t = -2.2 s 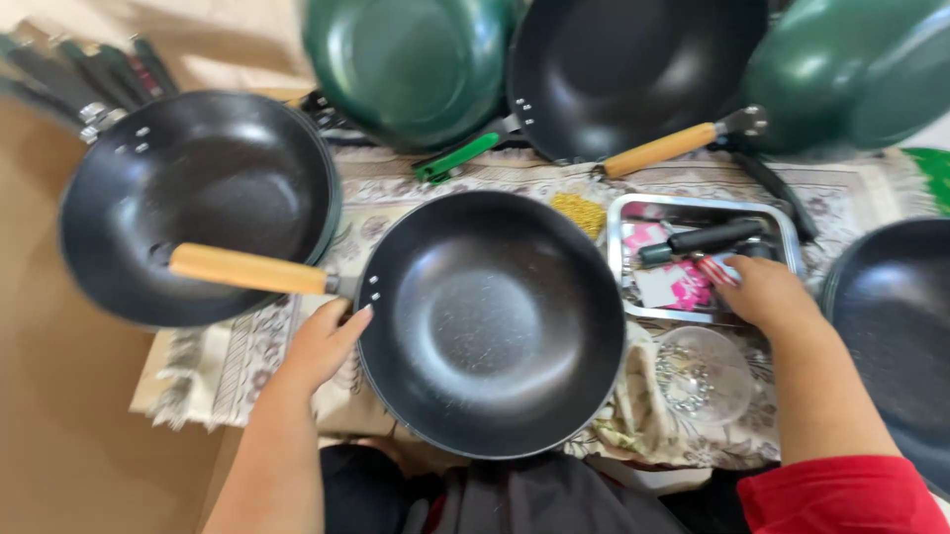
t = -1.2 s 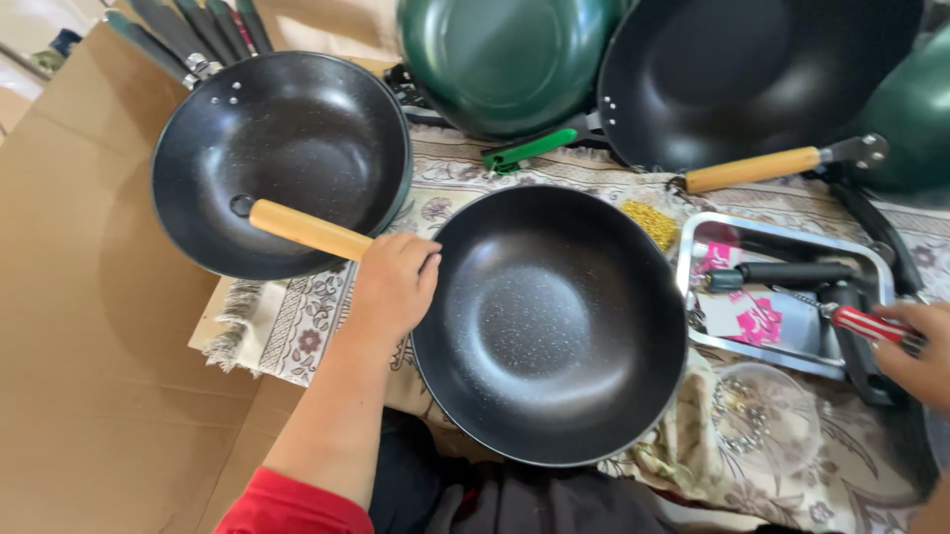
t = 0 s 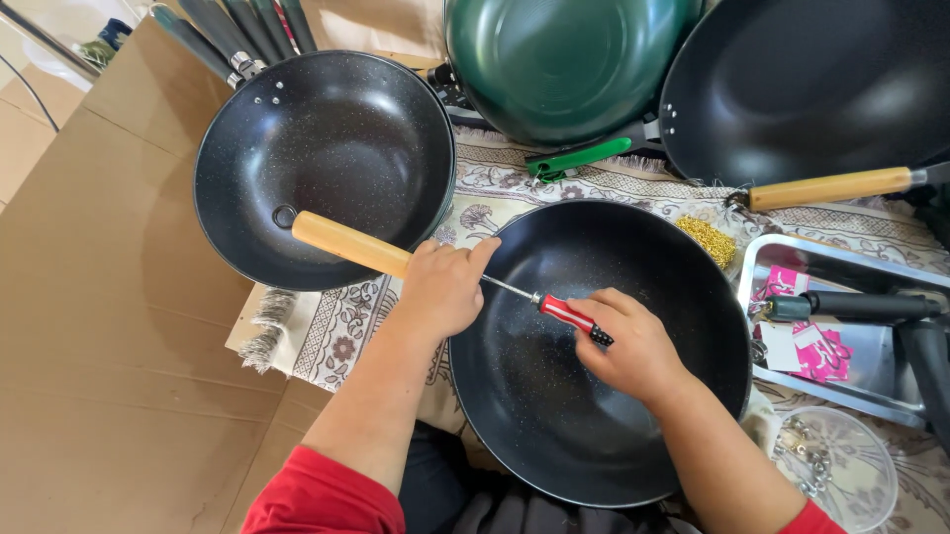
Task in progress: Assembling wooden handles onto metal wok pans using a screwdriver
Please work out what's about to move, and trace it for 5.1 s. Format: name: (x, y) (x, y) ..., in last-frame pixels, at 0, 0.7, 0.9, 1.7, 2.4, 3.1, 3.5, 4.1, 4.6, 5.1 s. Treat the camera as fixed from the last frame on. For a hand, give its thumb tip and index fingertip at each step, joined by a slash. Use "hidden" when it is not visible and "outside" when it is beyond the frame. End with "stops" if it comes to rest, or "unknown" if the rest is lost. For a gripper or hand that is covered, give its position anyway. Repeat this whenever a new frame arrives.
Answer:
left hand: (474, 282)/(491, 244) (478, 279)/(491, 255) (477, 279)/(486, 263) (475, 279)/(483, 271) (477, 279)/(485, 271) (477, 279)/(486, 272) (477, 279)/(484, 269) (478, 280)/(485, 274) (478, 280)/(484, 271) (468, 306)/(471, 282)
right hand: (575, 329)/(566, 303) (573, 331)/(566, 306) (571, 329)/(565, 305) (580, 323)/(576, 301) (586, 322)/(585, 298) (579, 326)/(582, 297) (579, 333)/(588, 311) (570, 355)/(580, 306) (584, 328)/(583, 305) (591, 335)/(591, 308)

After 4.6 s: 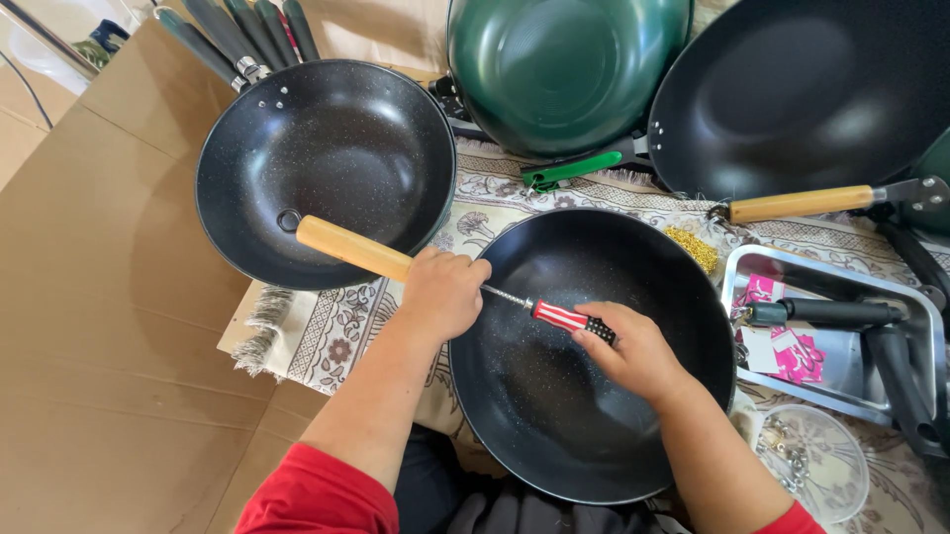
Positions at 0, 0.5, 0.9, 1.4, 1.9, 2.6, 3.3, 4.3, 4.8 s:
left hand: (476, 284)/(481, 276) (467, 309)/(470, 286) (472, 323)/(474, 297) (466, 316)/(475, 297) (467, 311)/(476, 297) (461, 304)/(474, 296) (462, 304)/(474, 296) (473, 310)/(477, 298) (476, 310)/(476, 298)
right hand: (579, 331)/(577, 308) (586, 337)/(586, 311) (579, 344)/(575, 320) (573, 344)/(569, 320) (575, 339)/(574, 322) (602, 329)/(591, 309) (599, 334)/(607, 308) (598, 343)/(609, 300) (605, 340)/(598, 312)

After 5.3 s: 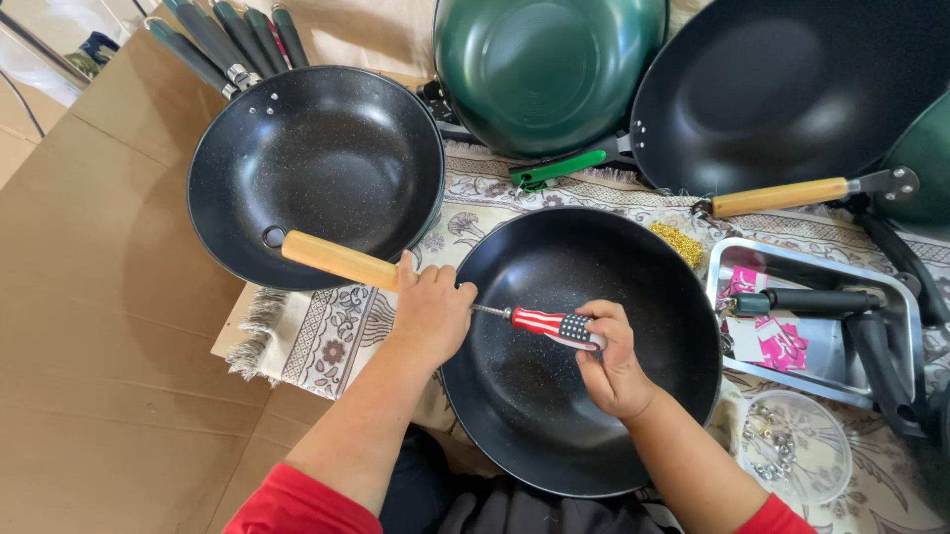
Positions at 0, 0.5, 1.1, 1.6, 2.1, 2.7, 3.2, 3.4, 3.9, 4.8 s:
left hand: (466, 309)/(468, 295) (461, 308)/(466, 294) (464, 312)/(468, 292) (494, 312)/(489, 312) (482, 327)/(483, 316) (483, 327)/(486, 319) (482, 333)/(483, 317) (469, 309)/(466, 306) (452, 328)/(456, 302) (450, 321)/(456, 301)
right hand: (583, 350)/(588, 330) (577, 343)/(590, 316) (586, 334)/(584, 308) (566, 341)/(583, 302) (567, 343)/(574, 309) (561, 347)/(562, 315) (554, 353)/(557, 319) (563, 344)/(573, 314) (569, 336)/(584, 311) (561, 344)/(574, 318)

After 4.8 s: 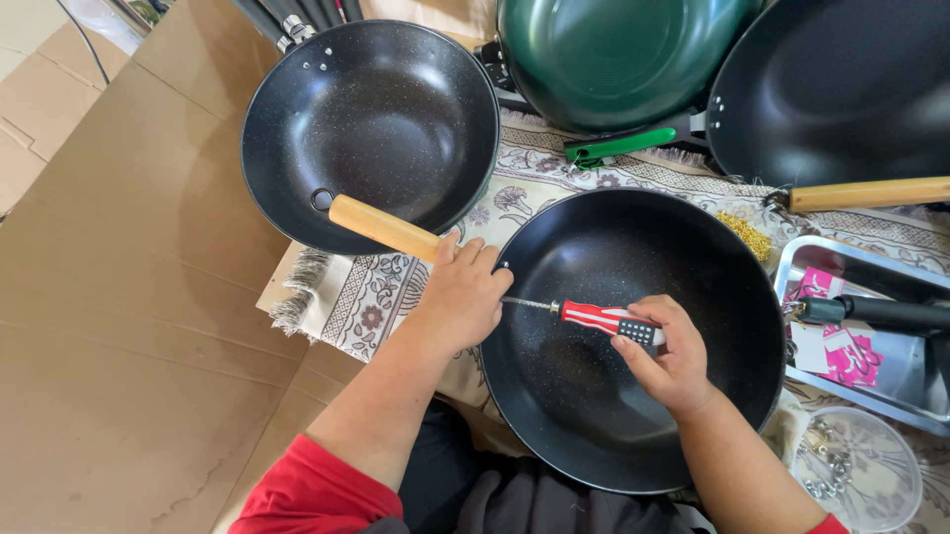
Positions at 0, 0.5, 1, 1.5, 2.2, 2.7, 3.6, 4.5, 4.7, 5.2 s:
right hand: (615, 336)/(632, 310) (617, 333)/(633, 305) (621, 328)/(635, 299) (635, 337)/(647, 312) (640, 340)/(661, 288) (638, 330)/(636, 305) (639, 343)/(640, 309) (625, 342)/(637, 308) (625, 338)/(641, 302) (628, 351)/(644, 314)

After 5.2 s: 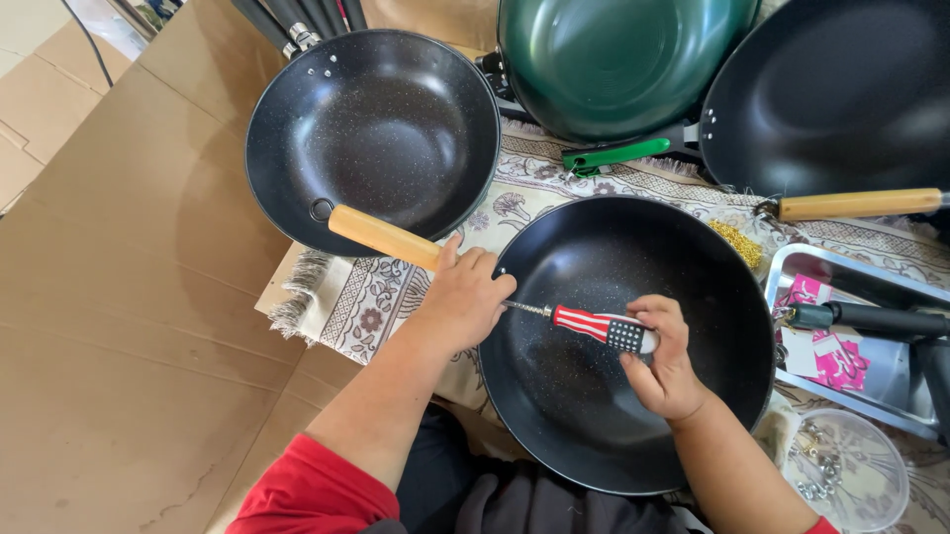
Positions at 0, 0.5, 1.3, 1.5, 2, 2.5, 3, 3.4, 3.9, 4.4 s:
stars-and-stripes screwdriver: (580, 322) (580, 318) (582, 317) (585, 319) (580, 324) (574, 327) (574, 327) (575, 328) (573, 336) (685, 352)
left hand: (500, 302)/(506, 287) (499, 304)/(503, 283) (500, 306)/(503, 286) (501, 304)/(507, 282) (500, 304)/(508, 277) (499, 308)/(510, 271) (500, 305)/(506, 280) (500, 305)/(508, 283) (500, 304)/(509, 280) (594, 355)/(608, 305)
right hand: (626, 352)/(641, 316) (624, 341)/(638, 310) (611, 340)/(621, 315) (611, 343)/(616, 315) (606, 341)/(613, 314) (591, 355)/(602, 323) (593, 353)/(598, 321) (591, 349)/(597, 325) (585, 361)/(592, 333) (691, 382)/(695, 343)

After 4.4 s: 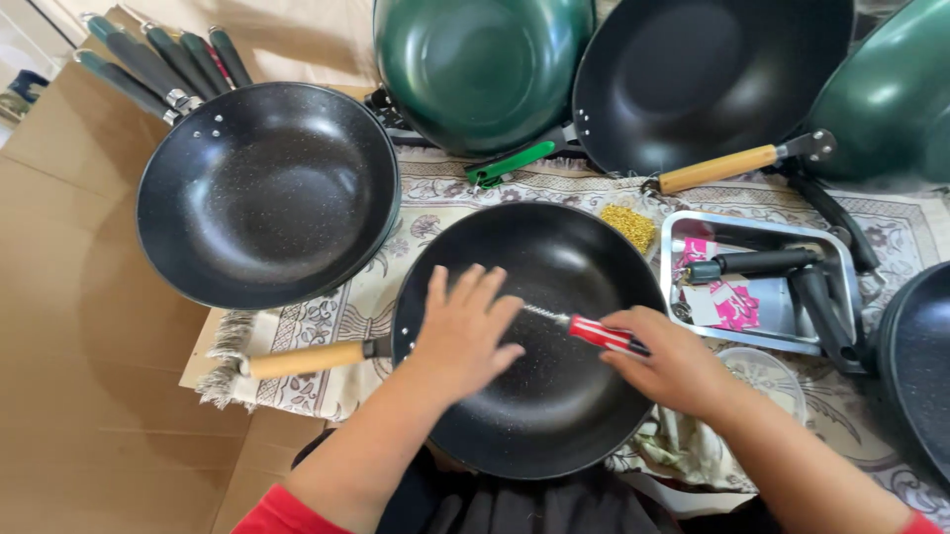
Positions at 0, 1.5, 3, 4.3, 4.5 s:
black speckled wok with wooden handle: (531, 341) (529, 328) (540, 343) (526, 326) (490, 293)
stars-and-stripes screwdriver: (588, 331) (736, 293) (750, 311) stops
left hand: (515, 353)/(516, 304) (656, 400)/(664, 354) (440, 411)/(408, 414) (422, 420)/(407, 360) (370, 379)/(342, 320)
right hand: (604, 357)/(600, 321) (759, 320)/(762, 295) (650, 370)/(646, 346) (650, 280)/(647, 256) (626, 265)/(626, 245)

